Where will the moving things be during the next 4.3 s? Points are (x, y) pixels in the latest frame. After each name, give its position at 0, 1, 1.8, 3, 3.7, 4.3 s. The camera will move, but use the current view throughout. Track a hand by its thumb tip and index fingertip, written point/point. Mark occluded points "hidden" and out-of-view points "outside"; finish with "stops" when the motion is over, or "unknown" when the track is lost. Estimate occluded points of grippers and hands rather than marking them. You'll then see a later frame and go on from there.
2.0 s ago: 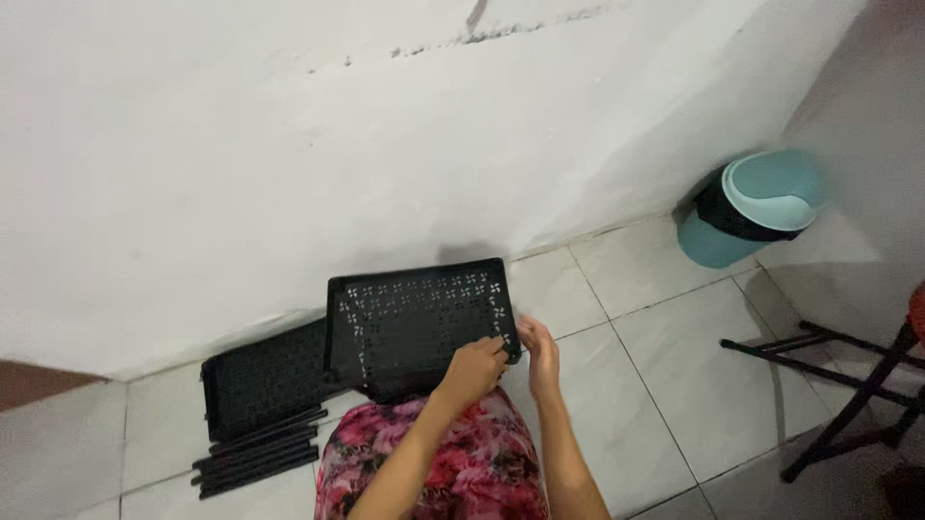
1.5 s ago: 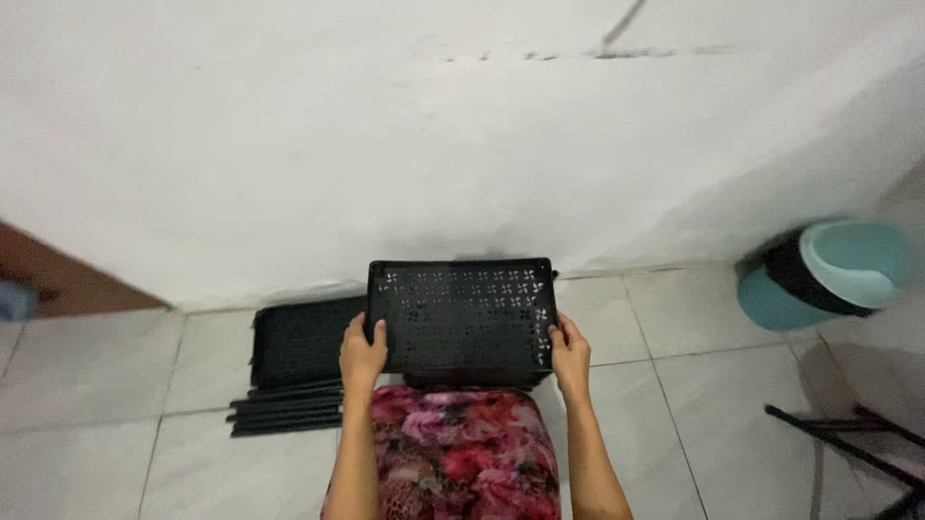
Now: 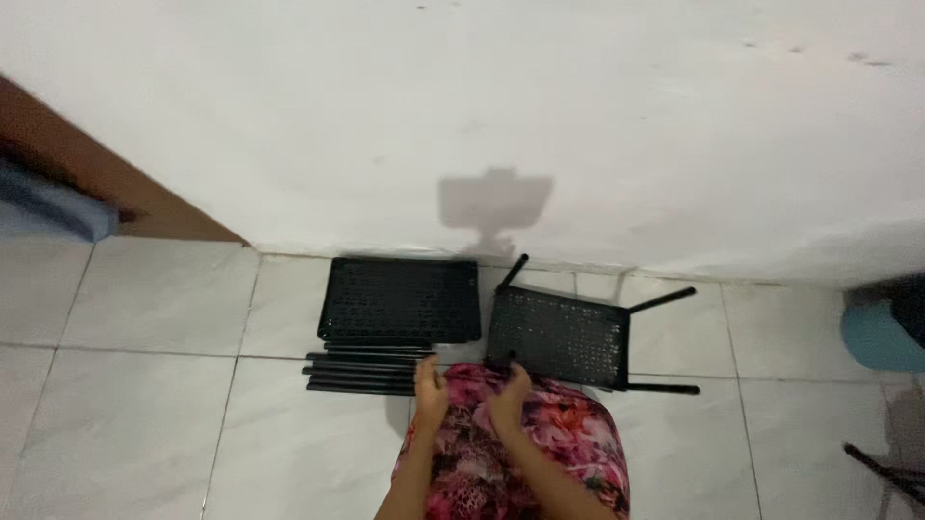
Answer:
black perforated tray with caster wheels: (559, 337) (610, 427) (603, 465) (590, 453) stops
black plastic tube: (513, 361) (556, 393) (528, 389) (510, 378) (562, 363) (543, 332)
black plastic tube: (513, 273) (563, 298) (541, 321) (523, 313) (520, 320) (534, 321)
black plastic tube: (662, 389) (742, 447) (728, 469) (709, 447) (712, 441) (728, 465)
black plastic tube: (662, 299) (728, 361) (708, 391) (687, 372) (689, 363) (703, 377)
left hand: (437, 370)/(436, 348) (529, 409)/(534, 396) (524, 438)/(527, 423) (509, 432)/(507, 410) (507, 436)/(502, 426) (509, 426)/(484, 393)
right hand: (486, 374)/(506, 360) (529, 410)/(528, 405) (500, 415)/(506, 426) (485, 400)/(489, 402) (555, 366)/(546, 394) (517, 339)/(521, 333)

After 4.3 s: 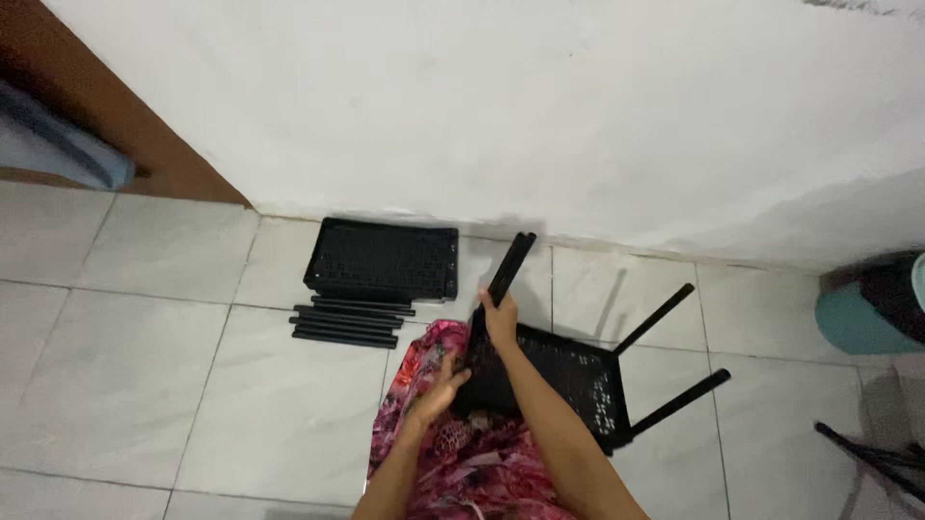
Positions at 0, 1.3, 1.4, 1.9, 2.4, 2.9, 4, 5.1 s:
black perforated tray with caster wheels: (546, 387) (545, 433) (544, 432) (557, 415) (541, 420) (542, 433) (560, 419) (544, 450)
black plastic tube: (504, 282) (514, 279) (507, 284) (514, 290) (517, 282) (541, 296) (547, 302) (621, 291)
black plastic tube: (500, 276) (502, 283) (497, 281) (516, 294) (507, 286) (530, 299) (528, 305) (607, 289)
black plastic tube: (679, 402) hidden hidden (743, 473) (719, 491) (718, 517) (719, 455) (704, 464)
black plastic tube: (653, 319) (736, 403) (729, 391) (710, 346) (693, 368) (698, 395) (675, 350) (683, 379)
left hand: (472, 367)/(453, 343) (475, 347)/(493, 319) (476, 342)/(490, 310) (479, 345)/(492, 305) (475, 350)/(493, 319) (481, 351)/(493, 318) (491, 359)/(499, 328) (480, 384)/(509, 361)
right hand: (479, 286)/(485, 285) (480, 300)/(495, 308) (478, 294)/(485, 298) (489, 289)/(495, 305) (489, 296)/(489, 302) (509, 303)/(513, 317) (510, 312)/(508, 310) (567, 311)/(565, 322)

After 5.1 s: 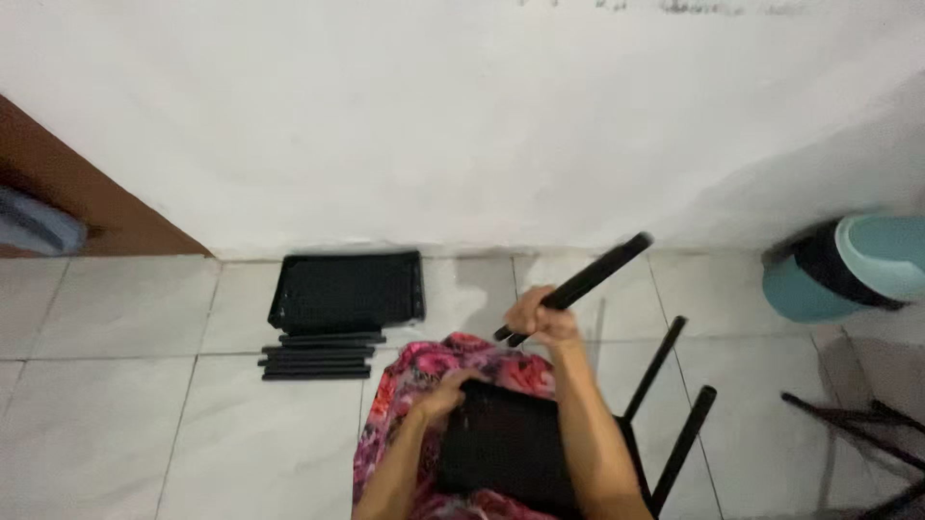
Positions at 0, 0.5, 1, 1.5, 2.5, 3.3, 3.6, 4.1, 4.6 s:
black perforated tray with caster wheels: (532, 455) (455, 416) (376, 435) (367, 420) (438, 309) (417, 358) stops
black plastic tube: (581, 287) (419, 252) (338, 325) hidden hidden hidden hidden hidden hidden
black plastic tube: (568, 287) (409, 255) (335, 332) hidden hidden hidden hidden hidden hidden
black plastic tube: (684, 448) (627, 388) (515, 351) (483, 331) (549, 282) (522, 340) (542, 341) (552, 348) (536, 346)
black plastic tube: (655, 368) (546, 290) (437, 299) (413, 290) (522, 192) (480, 233) (499, 236) stops
left hand: (464, 396)/(490, 370) (368, 411)/(382, 377) (301, 445)/(310, 411) (287, 434)/(295, 404) (336, 333)/(321, 316) (494, 376)/(506, 348) stops
right hand: (533, 312)/(534, 323) (411, 274)/(417, 263) (347, 331)/(341, 322) (307, 306)/(308, 286) (529, 313)/(529, 317) (505, 360)/(515, 365) (511, 345)/(516, 354) (520, 342)/(521, 365) (506, 368)/(526, 373)

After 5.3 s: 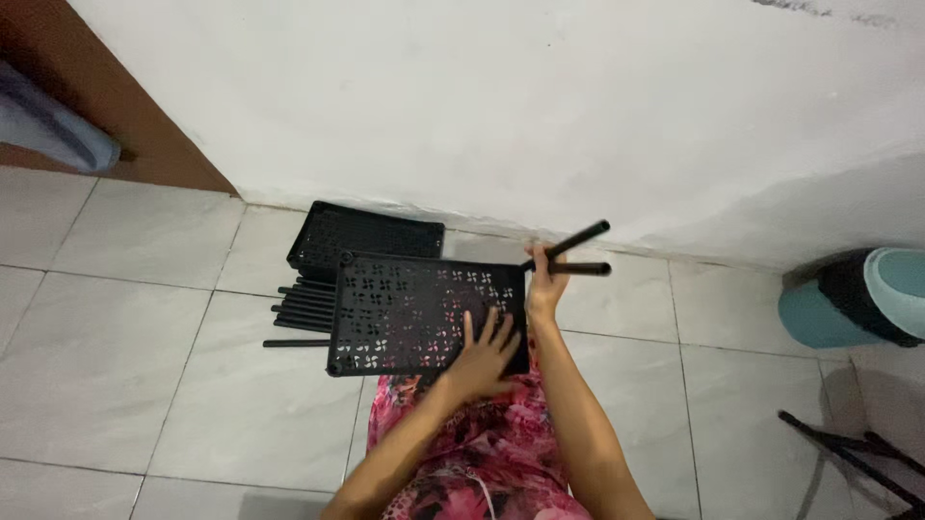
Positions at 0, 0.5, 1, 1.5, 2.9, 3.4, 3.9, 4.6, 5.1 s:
black perforated tray with caster wheels: (429, 315) (445, 324) (454, 324) (465, 329) (424, 343) (393, 335) (327, 343) (311, 340) (278, 363)
black plastic tube: (568, 267) (611, 250) (603, 224) (637, 205) (569, 199) (520, 181) (387, 179) (381, 191) (300, 209)
black plastic tube: (568, 244) (579, 247) (597, 213) (612, 206) (555, 215) (489, 183) (400, 199) (361, 198) (309, 222)
left hand: (511, 371)/(512, 326) (465, 268)/(449, 265) (475, 264)/(464, 260) (485, 265)/(472, 263) (448, 282)/(432, 276) (396, 269)/(386, 268) (346, 283)/(340, 279) (308, 288)/(301, 293) (306, 306)/(306, 306)
right hand: (537, 247)/(537, 248) (548, 234)/(547, 251) (549, 221)/(549, 223) (556, 215)/(567, 239) (534, 248)/(548, 253) (460, 190)/(461, 205) (398, 242)/(416, 230) (334, 213)/(344, 222) (321, 257)/(338, 249)

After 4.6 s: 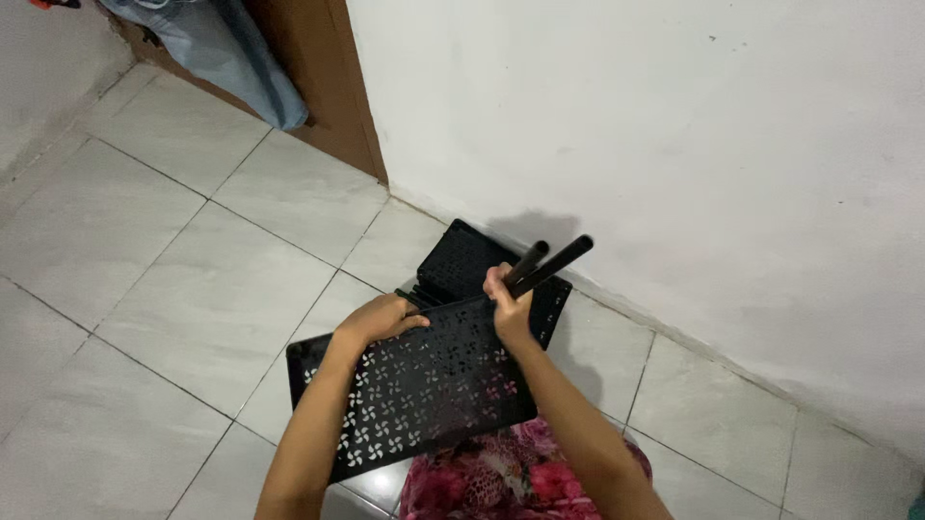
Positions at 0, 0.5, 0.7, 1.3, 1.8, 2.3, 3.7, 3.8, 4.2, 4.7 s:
black perforated tray with caster wheels: (415, 384) (382, 400) (399, 381) (349, 404) (349, 355) (392, 355) (721, 435) (729, 440) (722, 438) (801, 518)
black plastic tube: (543, 272) (470, 271) (473, 249) (494, 249) hidden hidden hidden hidden hidden hidden
black plastic tube: (520, 270) (474, 287) (504, 255) (502, 248) hidden hidden hidden hidden hidden hidden
left hand: (428, 326)/(416, 323) (419, 343)/(415, 337) (414, 328)/(398, 328) (395, 359)/(384, 349) (328, 305)/(331, 314) (401, 304)/(439, 301) (783, 448)/(805, 471) (790, 453)/(813, 475) (776, 434)/(796, 463) (853, 510)/outside
right hand: (489, 274)/(494, 286) (473, 329)/(488, 322) (457, 267)/(466, 273) (497, 299)/(505, 301) (461, 351)/(468, 326) (475, 308)/(475, 296) (754, 514)/(766, 502) (768, 504)/(771, 493) (770, 482)/(798, 471) outside

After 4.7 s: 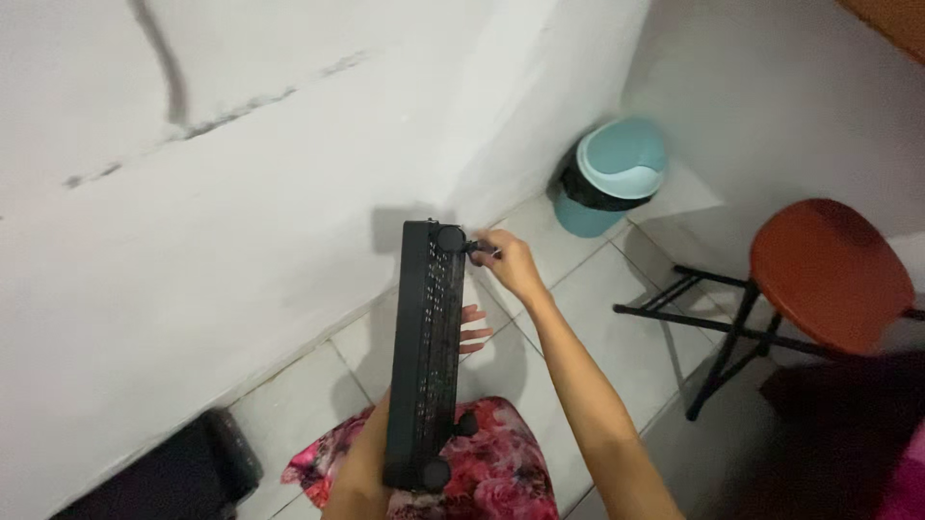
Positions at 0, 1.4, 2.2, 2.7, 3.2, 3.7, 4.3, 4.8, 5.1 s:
black perforated tray with caster wheels: (429, 354) (471, 327) (467, 314) (465, 298) (466, 286) (469, 307) (484, 293) (488, 265) (478, 259)
left hand: (435, 315)/(471, 309) (478, 289)/(511, 283) (470, 294)/(501, 283) (475, 310)/(495, 281) (476, 293)/(495, 268) (474, 273)/(497, 261) (467, 272)/(481, 255) (458, 273)/(453, 255) (442, 274)/(438, 254)
right hand: (481, 254)/(480, 236) (522, 250)/(531, 233) (545, 195)/(544, 189) (481, 264)/(477, 259) (507, 250)/(507, 228) (503, 299)/(500, 292) (506, 331)/(495, 313) (502, 321)/(491, 304) (546, 296)/(539, 285)

